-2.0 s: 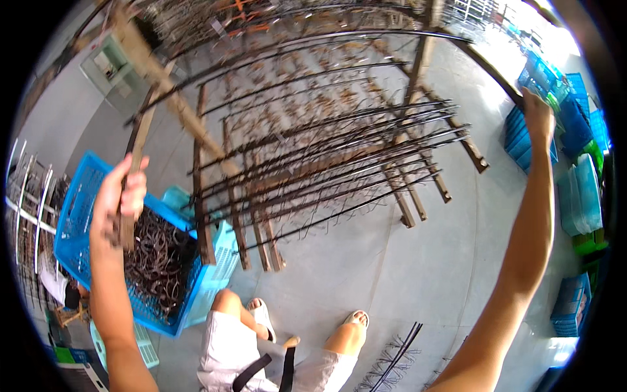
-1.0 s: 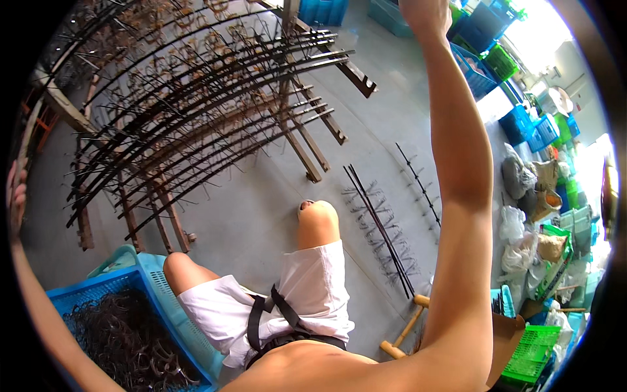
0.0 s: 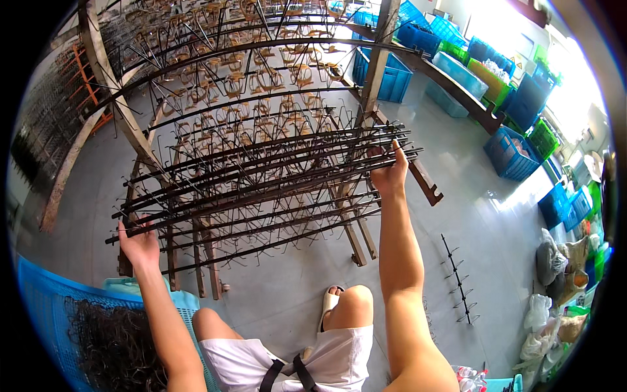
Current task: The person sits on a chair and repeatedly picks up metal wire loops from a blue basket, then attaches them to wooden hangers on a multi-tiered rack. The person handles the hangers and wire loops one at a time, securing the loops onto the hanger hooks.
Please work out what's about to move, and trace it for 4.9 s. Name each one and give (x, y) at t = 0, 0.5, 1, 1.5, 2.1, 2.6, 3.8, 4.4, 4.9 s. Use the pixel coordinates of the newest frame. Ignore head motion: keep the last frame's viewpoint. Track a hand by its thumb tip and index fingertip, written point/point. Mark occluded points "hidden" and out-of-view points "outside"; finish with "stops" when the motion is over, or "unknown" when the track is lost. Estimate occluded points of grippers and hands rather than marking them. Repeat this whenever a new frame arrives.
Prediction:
large bundle of black hooked rods: (265, 181) (270, 174) (328, 255) (385, 322) (394, 325) (397, 320) (411, 303) stops
small bundle of black hooked rods: (274, 227) (274, 227) (274, 227) (274, 227) (274, 227) (274, 227) (264, 237) (271, 257) (300, 283)
left hand: (117, 224)/(134, 211) (113, 210)/(130, 196) (124, 236)/(155, 200) (372, 266)/(375, 267) (391, 267)/(392, 270) (398, 255)/(395, 259) (167, 271)/(183, 264) (163, 257)/(174, 248) (208, 279)/(215, 277)
right hand: (396, 144)/(389, 141) (421, 134)/(396, 126) (518, 291)/(503, 258) (443, 380)/(440, 373) (425, 385)/(424, 382) (424, 383)/(422, 379) (375, 198)/(362, 195) (417, 227)/(408, 222) (392, 261)/(389, 259)

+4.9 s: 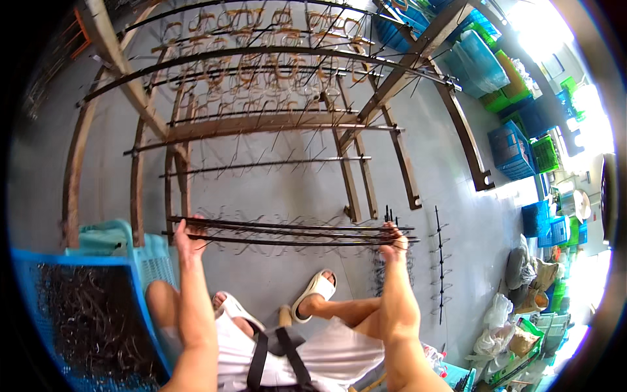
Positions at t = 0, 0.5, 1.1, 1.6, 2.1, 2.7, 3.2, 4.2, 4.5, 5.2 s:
small bundle of black hooked rods: (292, 233) (273, 186) (274, 193) stops
rusty brown hooked rod: (265, 129) (265, 129) (265, 129) (265, 129) (265, 129) (279, 217) (275, 208) (288, 219) stops
brown eyeglass-shaped loop: hidden hidden hidden hidden hidden hidden hidden (168, 341) (144, 331) (457, 239)
bunch of brown eyeglass-shaped loops: hidden hidden hidden hidden hidden hidden hidden hidden (112, 337) (279, 332)
left hand: (182, 219)/(190, 217) (172, 191)/(180, 190) (133, 200)/(112, 199) (153, 227)/(144, 234) (163, 211)/(154, 207) (139, 239)/(149, 241) (178, 238)/(190, 240) (141, 316)/(139, 315) (124, 340)/(118, 339) (284, 357)/(285, 349)
right hand: (395, 225)/(392, 222) (358, 174)/(352, 172) (369, 230)/(367, 224) (417, 196)/(421, 188) (384, 151)/(374, 158) (409, 195)/(403, 198) (378, 244)/(381, 246) (162, 341)/(155, 325) (142, 344)/(139, 326) (460, 251)/(454, 248)

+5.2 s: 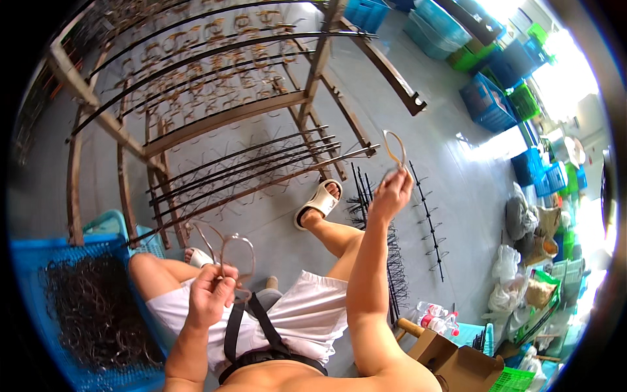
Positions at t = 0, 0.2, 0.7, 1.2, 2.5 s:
brown eyeglass-shaped loop: (396, 160) (359, 146) (349, 147) (338, 148) (337, 147)
bunch of brown eyeglass-shaped loops: (223, 255) (250, 257) (248, 254) (245, 246) (269, 240)
left hand: (230, 281)/(232, 275) (255, 294)/(253, 277) (245, 282)/(241, 271) (238, 266)/(237, 252) (254, 255)/(260, 244)
right hand: (403, 170)/(396, 169) (373, 157)/(370, 152) (363, 157)/(359, 151) (353, 164)/(351, 154) (350, 164)/(346, 157)

